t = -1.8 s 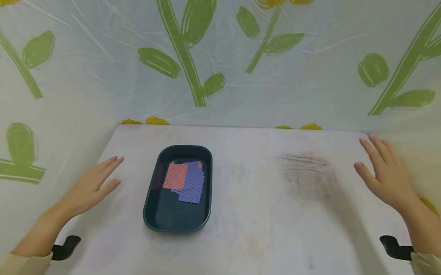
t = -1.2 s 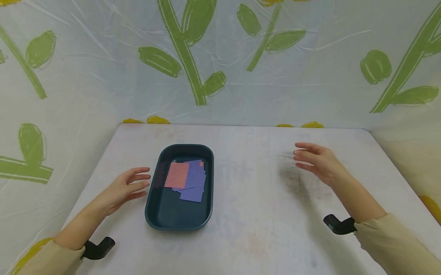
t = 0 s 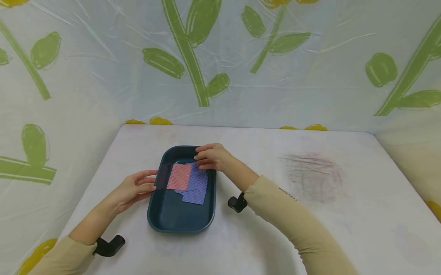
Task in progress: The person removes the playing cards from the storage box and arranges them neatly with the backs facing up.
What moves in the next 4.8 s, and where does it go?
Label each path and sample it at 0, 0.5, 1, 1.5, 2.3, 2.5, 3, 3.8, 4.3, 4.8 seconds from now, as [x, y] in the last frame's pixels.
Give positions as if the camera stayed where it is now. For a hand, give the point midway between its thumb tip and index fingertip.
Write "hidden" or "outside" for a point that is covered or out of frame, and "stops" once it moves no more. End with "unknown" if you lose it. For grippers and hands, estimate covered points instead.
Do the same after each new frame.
red-backed playing card: [179, 177] [179, 177] [178, 176] [173, 176] [172, 182] [173, 184] [170, 183] [167, 179] [176, 170] [194, 159]
right hand: [202, 154] [194, 162] [194, 161] [188, 166] [176, 176] [176, 176] [175, 173] [179, 168] [192, 161] [209, 147]

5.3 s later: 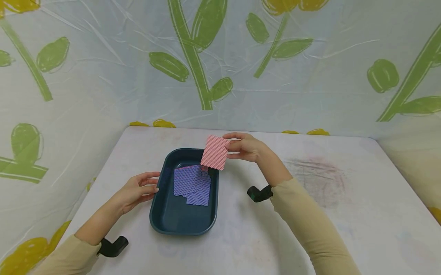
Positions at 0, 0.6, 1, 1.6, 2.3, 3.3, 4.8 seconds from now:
red-backed playing card: [216, 153] [237, 151] [240, 155] [239, 160] [239, 149] stops
right hand: [231, 142] [251, 140] [254, 145] [252, 152] [253, 142] [250, 139] [189, 155]

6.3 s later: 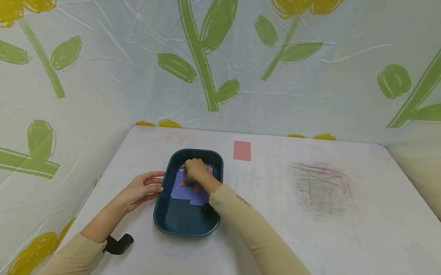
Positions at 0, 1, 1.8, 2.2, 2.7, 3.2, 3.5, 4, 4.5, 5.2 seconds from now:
blue-backed playing card: [184, 183] [184, 182] [183, 172] [183, 166] [195, 160] [210, 155] [220, 152] [242, 147] [259, 148] [267, 154]
right hand: [190, 180] [189, 175] [193, 164] [197, 159] [208, 149] [222, 143] [233, 141] [256, 136] [273, 140] [280, 145]

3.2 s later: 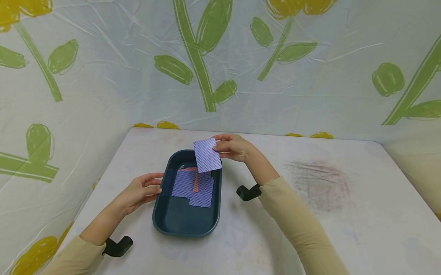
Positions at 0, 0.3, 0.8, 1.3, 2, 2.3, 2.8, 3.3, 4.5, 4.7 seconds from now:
blue-backed playing card: [207, 155] [217, 152] [239, 146] [257, 147] [264, 153] [264, 152] stops
right hand: [220, 144] [230, 141] [253, 136] [270, 139] [277, 144] [278, 145] [275, 144] [273, 144] [228, 141] [218, 143]

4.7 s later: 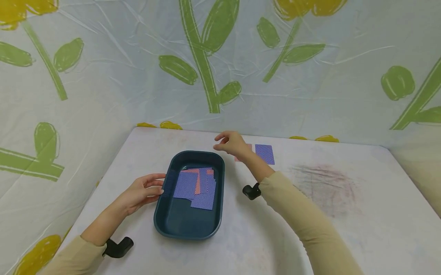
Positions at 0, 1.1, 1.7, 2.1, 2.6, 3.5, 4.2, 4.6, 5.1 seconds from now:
blue-backed playing card: [185, 186] [185, 186] [184, 185] [182, 187] [184, 184] [186, 167] [204, 150] [219, 147] [239, 146]
right hand: [222, 144] [193, 163] [195, 179] [193, 182] [193, 177] [197, 155] [219, 143] [235, 140] [256, 138]

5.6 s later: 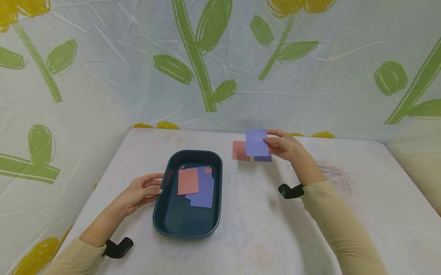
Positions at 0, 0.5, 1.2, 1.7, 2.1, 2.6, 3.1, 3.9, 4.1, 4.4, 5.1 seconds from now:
blue-backed playing card: [257, 143] [276, 145] [282, 150] stops
right hand: [271, 136] [288, 139] [297, 145] [296, 149] [295, 145] [262, 139] [227, 144] [198, 162] [195, 163] [191, 168] [191, 176]

